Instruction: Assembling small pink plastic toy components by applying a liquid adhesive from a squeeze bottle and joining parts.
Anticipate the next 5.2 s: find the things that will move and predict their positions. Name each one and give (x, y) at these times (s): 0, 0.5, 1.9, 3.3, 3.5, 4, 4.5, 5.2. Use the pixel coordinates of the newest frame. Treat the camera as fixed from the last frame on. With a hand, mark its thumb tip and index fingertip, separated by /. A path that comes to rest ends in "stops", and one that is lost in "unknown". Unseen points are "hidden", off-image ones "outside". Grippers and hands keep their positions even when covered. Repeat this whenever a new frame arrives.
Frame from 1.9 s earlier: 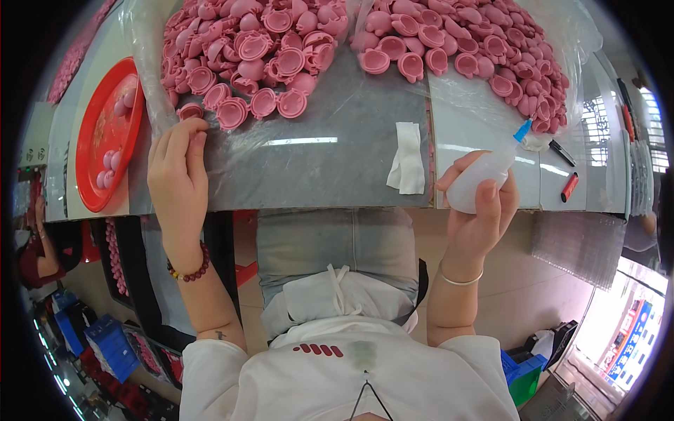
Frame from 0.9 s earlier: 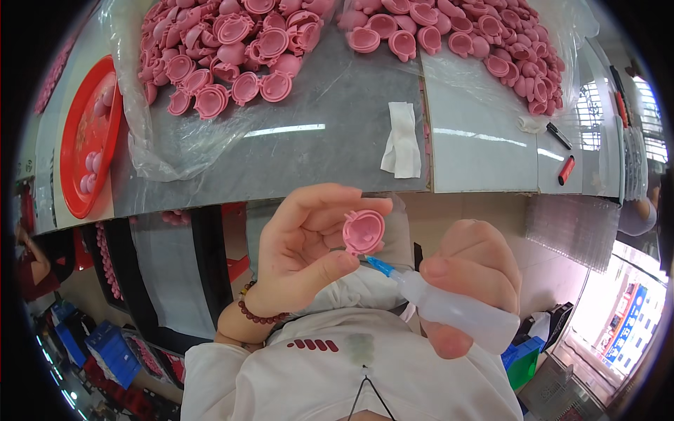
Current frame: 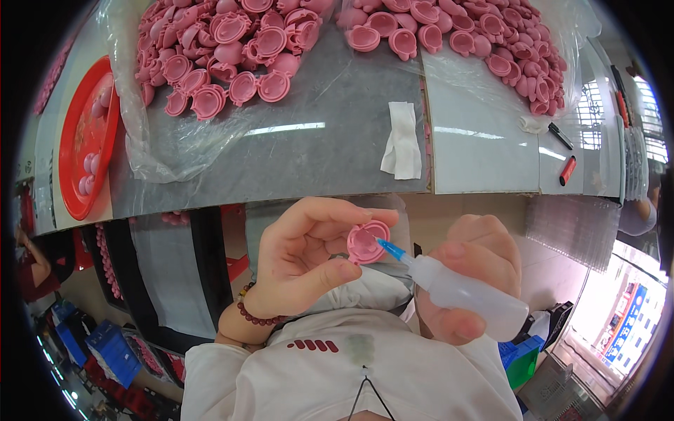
glue squeeze bottle with blue nozzle: (469, 297) (467, 301) (538, 143) stops
pink rimmed toy half-shell: (368, 242) (352, 236) (333, 228) (361, 229) (359, 234) (359, 233) (360, 254) (327, 248)
pink domed toy half-shell: hidden hidden hidden (408, 236) (374, 236) (366, 238) (370, 256) (327, 248)
left hand: (361, 272)/(355, 206) (347, 273)/(339, 210) (338, 263)/(324, 200) (353, 265)/(353, 194) (359, 265)/(356, 204) (369, 281)/(360, 208) (370, 282)/(365, 232) (302, 291)/(346, 215)
right hand: (463, 366)/(444, 247) (465, 358)/(448, 253) (491, 95)/(498, 66) (400, 248)/(426, 208) (373, 253)/(390, 226) (367, 258)/(377, 241) (346, 289)/(350, 208) (530, 233)/(566, 197)

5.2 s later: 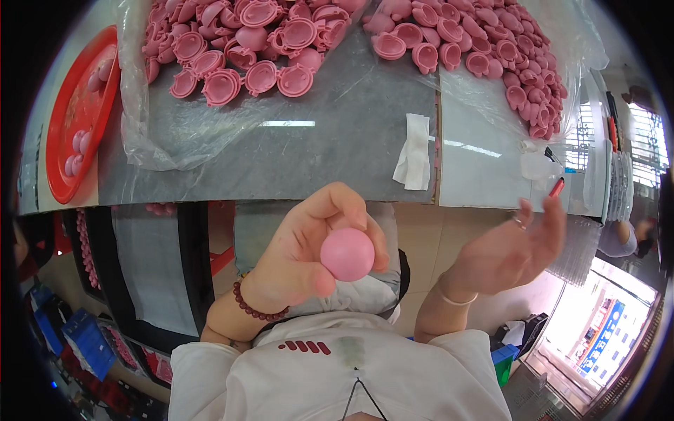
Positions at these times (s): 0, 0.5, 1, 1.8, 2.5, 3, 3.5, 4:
glue squeeze bottle with blue nozzle: (539, 168) (549, 182) (454, 181) (450, 259) (491, 191) (488, 173) (487, 178) (423, 270)
white tissue: (414, 153) (414, 153) (399, 180) (384, 288) (426, 187) (374, 124) stops
pink rimmed toy half-shell: (347, 255) (354, 260) (345, 249) (365, 253) (357, 262) (71, 150) hidden hidden
pink domed toy half-shell: (347, 255) (354, 260) (345, 249) (365, 253) (357, 262) (71, 150) hidden hidden
pink rimmed toy half-shell: (184, 84) (184, 84) (184, 84) (184, 84) (184, 84) (184, 84) (173, 83) (352, 233)
left hand: (324, 299)/(362, 222) (360, 319)/(359, 236) (358, 297)/(336, 222) (363, 260)/(370, 235) (370, 288)/(346, 241) (88, 110)/(86, 98) (180, 90)/(170, 81) (357, 256)/(345, 236)
right hand: (527, 248)/(560, 217) (546, 170)/(545, 165) (445, 196)/(442, 168) (454, 306)/(428, 245) (516, 191)/(470, 170) (516, 173)/(476, 158) (515, 179)/(476, 164) (413, 306)/(396, 252)

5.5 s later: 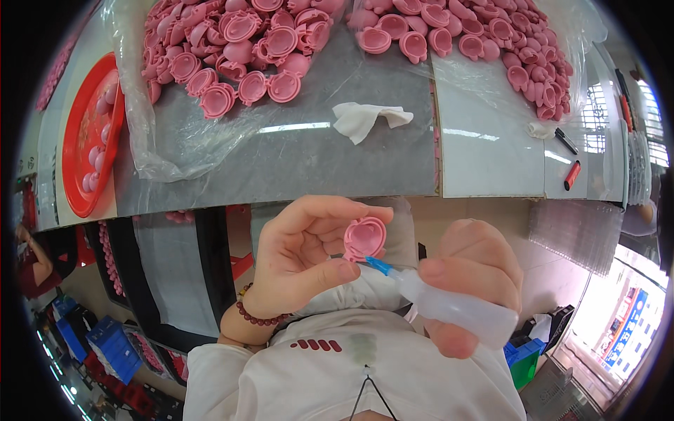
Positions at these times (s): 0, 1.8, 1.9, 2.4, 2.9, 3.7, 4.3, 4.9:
glue squeeze bottle with blue nozzle: (458, 308) (545, 149) (545, 149) (545, 149) (545, 149) (545, 149) (545, 149) (514, 146)
pink rimmed toy half-shell: (364, 238) (351, 238) (352, 239) (340, 240) (346, 229) (373, 228) (340, 236) (297, 232)
pink domed toy half-shell: hidden hidden hidden (463, 119) (475, 146) (384, 232) (344, 239) (297, 232)
left hand: (362, 271)/(352, 203) (324, 261)/(346, 195) (332, 267)/(339, 196) (319, 268)/(327, 195) (329, 267)/(337, 197) (372, 266)/(372, 205) (356, 281)/(358, 215) (279, 267)/(317, 211)
right hand: (408, 366)/(432, 268) (557, 153)/(579, 156) (529, 141)/(572, 129) (465, 135)/(465, 114) (486, 158)/(482, 132) (373, 255)/(395, 217) (565, 170)/(589, 169) (518, 138)/(510, 120)

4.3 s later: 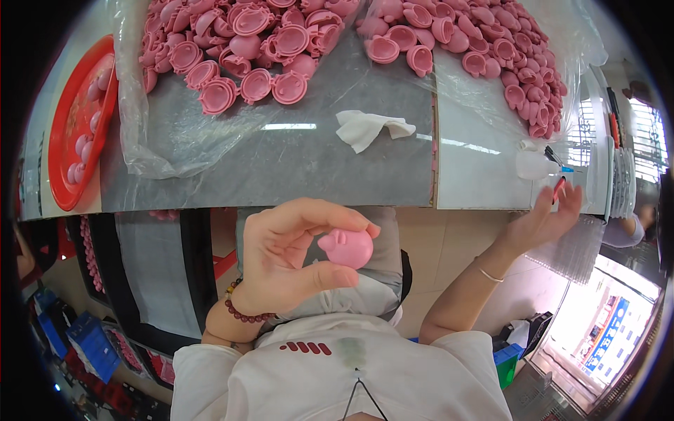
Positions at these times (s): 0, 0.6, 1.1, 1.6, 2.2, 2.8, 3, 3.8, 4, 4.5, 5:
glue squeeze bottle with blue nozzle: (534, 165) (508, 163) (512, 167) (510, 194) (428, 249) (497, 250) (494, 320) (459, 313) (472, 314) (460, 322) (540, 162)
pink rimmed toy half-shell: (345, 246) (310, 243) (84, 124) (73, 131) hidden hidden hidden hidden hidden hidden hidden
pink domed toy half-shell: (351, 249) (310, 243) (84, 124) (73, 131) hidden hidden hidden hidden hidden hidden hidden
pink rimmed toy half-shell: (217, 97) (217, 97) (217, 97) (213, 98) (361, 243) (369, 248) (376, 249) (375, 252) (374, 252) (359, 246) (355, 238)
left hand: (355, 290)/(360, 225) (286, 277)/(320, 219) (88, 112)/(84, 106) (212, 119)/(197, 105) (363, 270)/(367, 206) (356, 286)/(371, 213) (368, 276)/(365, 202) (370, 288)/(366, 210) (371, 291)/(367, 213) (357, 280)/(344, 207) (352, 274)/(351, 205)
right hand: (553, 187)/(576, 187) (514, 157)/(507, 139) (525, 162)/(508, 143) (529, 193)/(507, 165) (420, 283)/(403, 232) (502, 294)/(492, 195) (490, 392)/(495, 286) (404, 364)/(436, 264) (422, 365)/(455, 268) (453, 380)/(442, 280) (533, 162)/(551, 157)

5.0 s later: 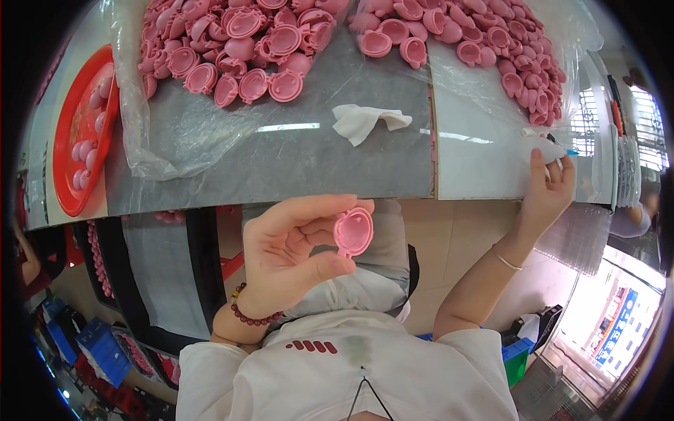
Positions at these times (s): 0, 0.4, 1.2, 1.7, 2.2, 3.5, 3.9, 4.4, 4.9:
pink rimmed toy half-shell: (354, 232) (347, 232) (348, 231) (341, 230) (339, 231) (371, 230) (372, 239) (379, 249) (396, 266)
pink domed toy half-shell: hidden hidden (456, 103) (474, 134) (469, 161) (383, 233) (384, 239) (384, 245) (399, 264)
left hand: (352, 268)/(348, 198) (355, 271)/(339, 198) (356, 270)/(345, 200) (341, 264)/(340, 202) (341, 264)/(336, 200) (379, 266)/(383, 204) (379, 265)/(380, 218) (353, 235)/(408, 225) (359, 224)/(417, 246)
right hand: (535, 151)/(553, 146) (495, 101)/(515, 69) (465, 110)/(474, 76) (463, 137)/(472, 110) (462, 178)/(468, 158) (381, 277)/(403, 242) (361, 277)/(375, 198) (391, 256)/(405, 188) (389, 298)/(400, 244)

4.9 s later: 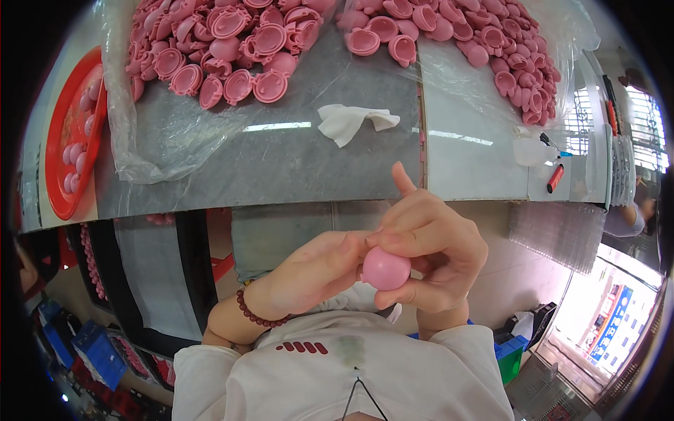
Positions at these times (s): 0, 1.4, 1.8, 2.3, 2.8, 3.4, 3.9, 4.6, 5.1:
glue squeeze bottle with blue nozzle: (532, 152) (524, 202) (523, 207) (529, 215) (428, 248) (495, 294) (452, 311) (467, 295) (451, 311)
pink rimmed toy half-shell: (211, 93) hidden (166, 125) (136, 155) (355, 233) (372, 242) (369, 238) (367, 244) (353, 235)
left hand: (344, 226)/(405, 247) (238, 113)/(238, 91) (196, 114)/(179, 84) (130, 156)/(124, 134) (352, 251)/(367, 202) (363, 266)/(365, 205) (363, 265)/(357, 205) (365, 274)/(358, 211) (350, 269)/(328, 205)
right hand: (375, 301)/(386, 247) (523, 205)/(520, 179) (525, 215)/(516, 188) (535, 229)/(517, 194) (428, 272)/(398, 229) (462, 348)/(493, 252) (418, 358)/(431, 273) (462, 355)/(450, 251) (444, 366)/(435, 274)

